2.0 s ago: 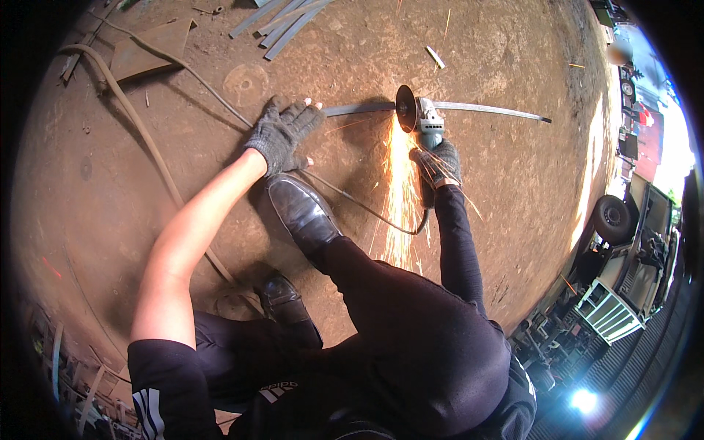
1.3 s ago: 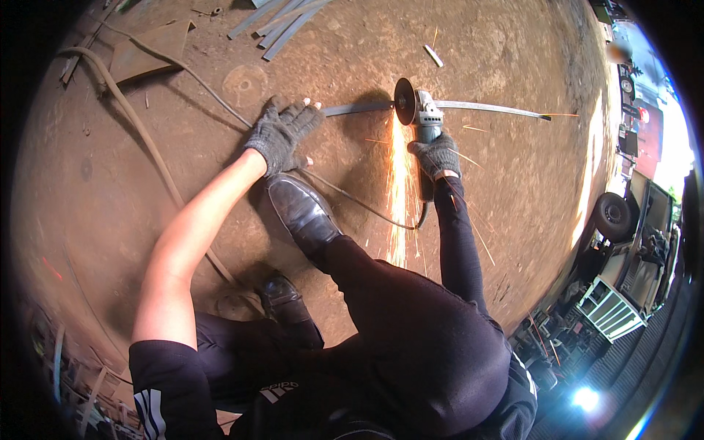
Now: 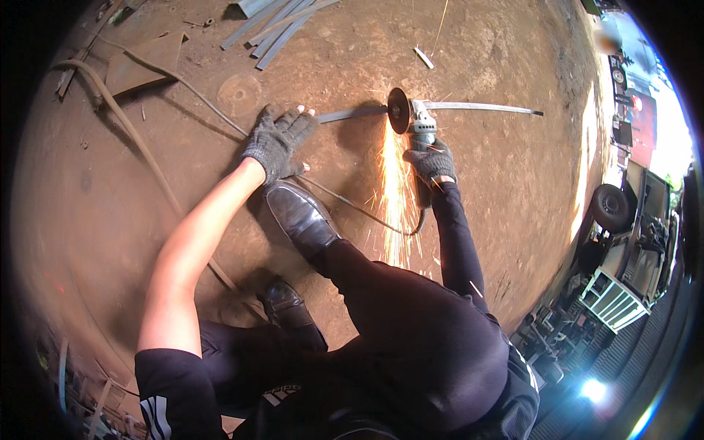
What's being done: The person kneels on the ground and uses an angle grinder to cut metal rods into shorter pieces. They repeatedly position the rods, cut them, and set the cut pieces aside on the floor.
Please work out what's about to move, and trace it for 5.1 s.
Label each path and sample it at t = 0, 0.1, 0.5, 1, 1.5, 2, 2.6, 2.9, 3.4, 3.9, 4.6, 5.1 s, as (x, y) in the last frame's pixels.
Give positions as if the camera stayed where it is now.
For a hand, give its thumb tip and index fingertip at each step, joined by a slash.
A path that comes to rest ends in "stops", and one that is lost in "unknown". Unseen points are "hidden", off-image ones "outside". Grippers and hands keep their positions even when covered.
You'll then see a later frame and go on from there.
left hand: (303, 165)/(314, 119) (301, 167)/(312, 119) (304, 165)/(311, 119) (311, 158)/(312, 116) (307, 151)/(310, 118) stops

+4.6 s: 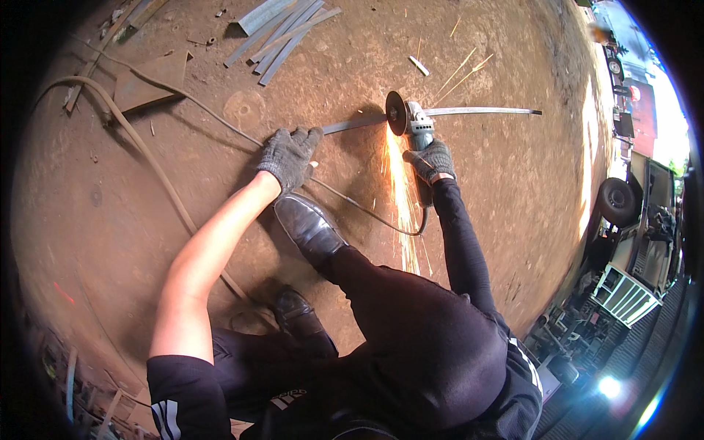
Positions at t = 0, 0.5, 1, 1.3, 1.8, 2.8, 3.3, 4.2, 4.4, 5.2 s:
angle grinder: (419, 134) (419, 136) (419, 136) (419, 134) (419, 133) (422, 138) (421, 138) (387, 75) (365, 45) (175, 43)
long flat metal strip: (437, 111) (436, 111) (435, 111) (436, 111) (436, 111) (437, 111) (436, 111) (422, 110) stops
left hand: (311, 164)/(314, 131) (311, 164)/(314, 132) (310, 164)/(314, 131) (310, 164)/(314, 132) (310, 163)/(314, 130) (312, 163)/(316, 130) (312, 163)/(315, 130) (337, 194)/(337, 190) (335, 182)/(338, 175) (238, 102)/(225, 101)
right hand: (406, 155)/(420, 152) (408, 159)/(421, 153) (408, 158)/(422, 153) (407, 157)/(420, 152) (408, 155)/(423, 149) (410, 161)/(424, 156) (409, 160)/(423, 156) (369, 81)/(340, 73) (359, 50)/(321, 44) (187, 66)/(181, 70)

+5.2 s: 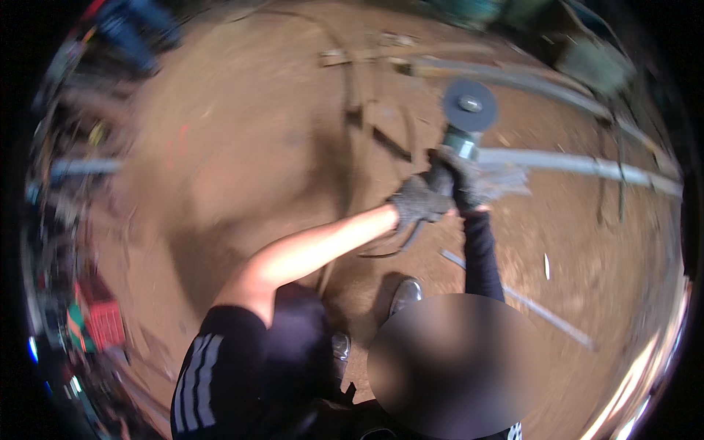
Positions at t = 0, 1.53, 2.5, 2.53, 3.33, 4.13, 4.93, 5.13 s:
angle grinder: (456, 148) (380, 119) (387, 122) stops
long flat metal strip: (517, 297) (505, 301) (490, 307) (488, 306) (472, 312) (449, 316) (426, 301) (422, 302)
left hand: (447, 213)/(439, 204) (393, 155)/(381, 154) (408, 267)/(400, 253) (408, 263)/(401, 250) (376, 279)/(369, 268) (320, 276)/(308, 264) (321, 262)/(310, 250) (328, 262)/(313, 250)
right hand: (443, 163)/(433, 157) (503, 308)/(508, 303) (456, 304)/(462, 300) (452, 299)/(460, 297) (439, 310)/(451, 306) (484, 319)/(494, 324) (462, 318)/(467, 319) (455, 322)/(460, 323)

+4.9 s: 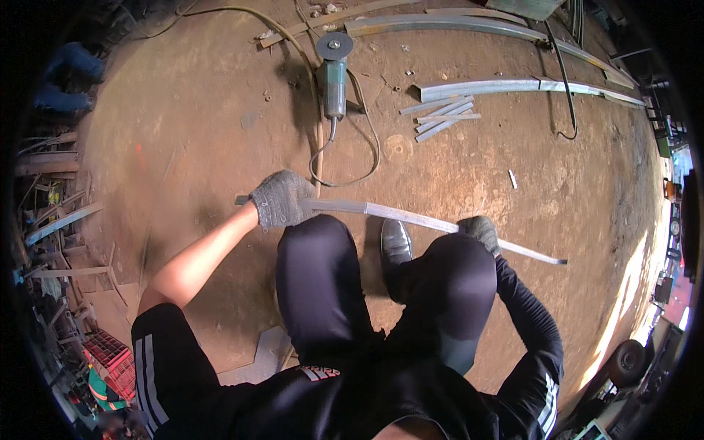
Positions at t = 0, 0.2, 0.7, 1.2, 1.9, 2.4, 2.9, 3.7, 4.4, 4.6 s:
long flat metal strip: (412, 218) (409, 221) (393, 262) (404, 284) (425, 190) (410, 173) (442, 181) (426, 216) (480, 152) (488, 151)
left hand: (312, 213)/(300, 206) (318, 211)/(302, 206) (296, 273)/(289, 270) (342, 293)/(334, 295) (396, 183)/(386, 194) (354, 128)/(359, 141) (344, 165)/(336, 191) (342, 196)/(332, 163) (216, 174)/(219, 180) (242, 161)/(242, 169)
right hand: (451, 231)/(457, 232) (447, 238)/(452, 238) (436, 267)/(440, 269) (435, 291)/(438, 294) (421, 223)/(427, 231) (420, 209)/(429, 220) (478, 197)/(486, 201) (404, 222)/(424, 225) (453, 167)/(466, 181) (484, 160)/(496, 177)

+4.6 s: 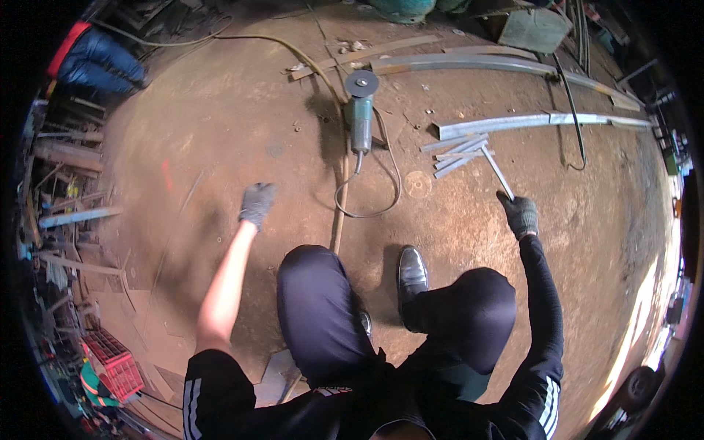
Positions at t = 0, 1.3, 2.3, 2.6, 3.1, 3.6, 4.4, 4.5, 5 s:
long flat metal strip: (504, 185) (504, 238) (500, 243) (501, 245) (497, 245) (503, 244) (496, 246) (495, 247) (490, 245)
short flat metal piece: hidden (416, 181) (447, 249) (434, 246) (370, 190) (411, 228) (444, 238) stops
left hand: (273, 184)/(272, 192) (412, 188)/(408, 182) (450, 250)/(452, 246) (435, 250)/(441, 242) (366, 196)/(367, 187) (417, 236)/(416, 230) (460, 246)/(462, 239) stops
right hand: (500, 194)/(512, 210) (512, 226)/(518, 219) (503, 249)/(507, 241) (513, 233)/(519, 226) (449, 208)/(461, 195) (485, 248)/(498, 234) (470, 247)/(471, 237) stops

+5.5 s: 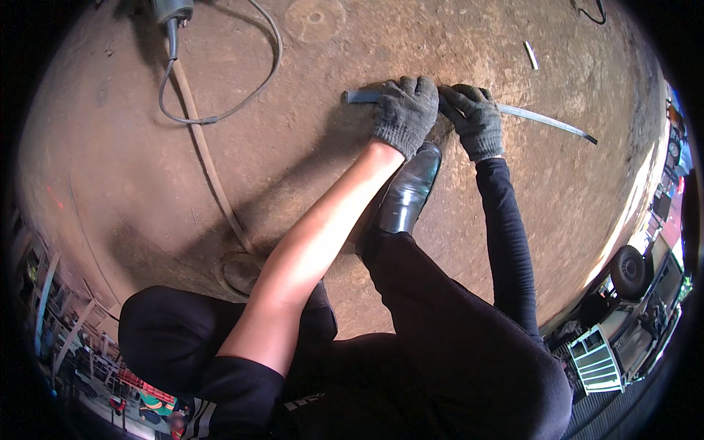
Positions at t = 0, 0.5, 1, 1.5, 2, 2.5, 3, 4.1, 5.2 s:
long flat metal strip: (475, 104) (480, 106) (496, 108) (497, 105) (493, 109) (489, 107) (491, 106) (492, 105) (497, 108)
short flat metal piece: (392, 97) (393, 97) (397, 92) (406, 92) (408, 98) (409, 94) (413, 95) (410, 94) (367, 9)
white chalk stick: (531, 55) (531, 55) (531, 55) (531, 55) (523, 59) (523, 74) (477, 107) (483, 148) (533, 71)
left hand: (426, 101)/(423, 93) (423, 102)/(427, 92) (405, 102)/(413, 88) (393, 99)/(400, 84) (392, 105)/(400, 89) (397, 102)/(401, 88) (401, 101)/(406, 87) (400, 99)/(407, 86) (252, 1)/outside
right hand: (443, 106)/(443, 89) (445, 107)/(446, 89) (492, 122)/(504, 108) (514, 99)/(524, 94) (520, 67)/(520, 65) (512, 79)/(510, 80) (477, 111)/(475, 108) (485, 149)/(474, 150) (463, 111)/(468, 112)

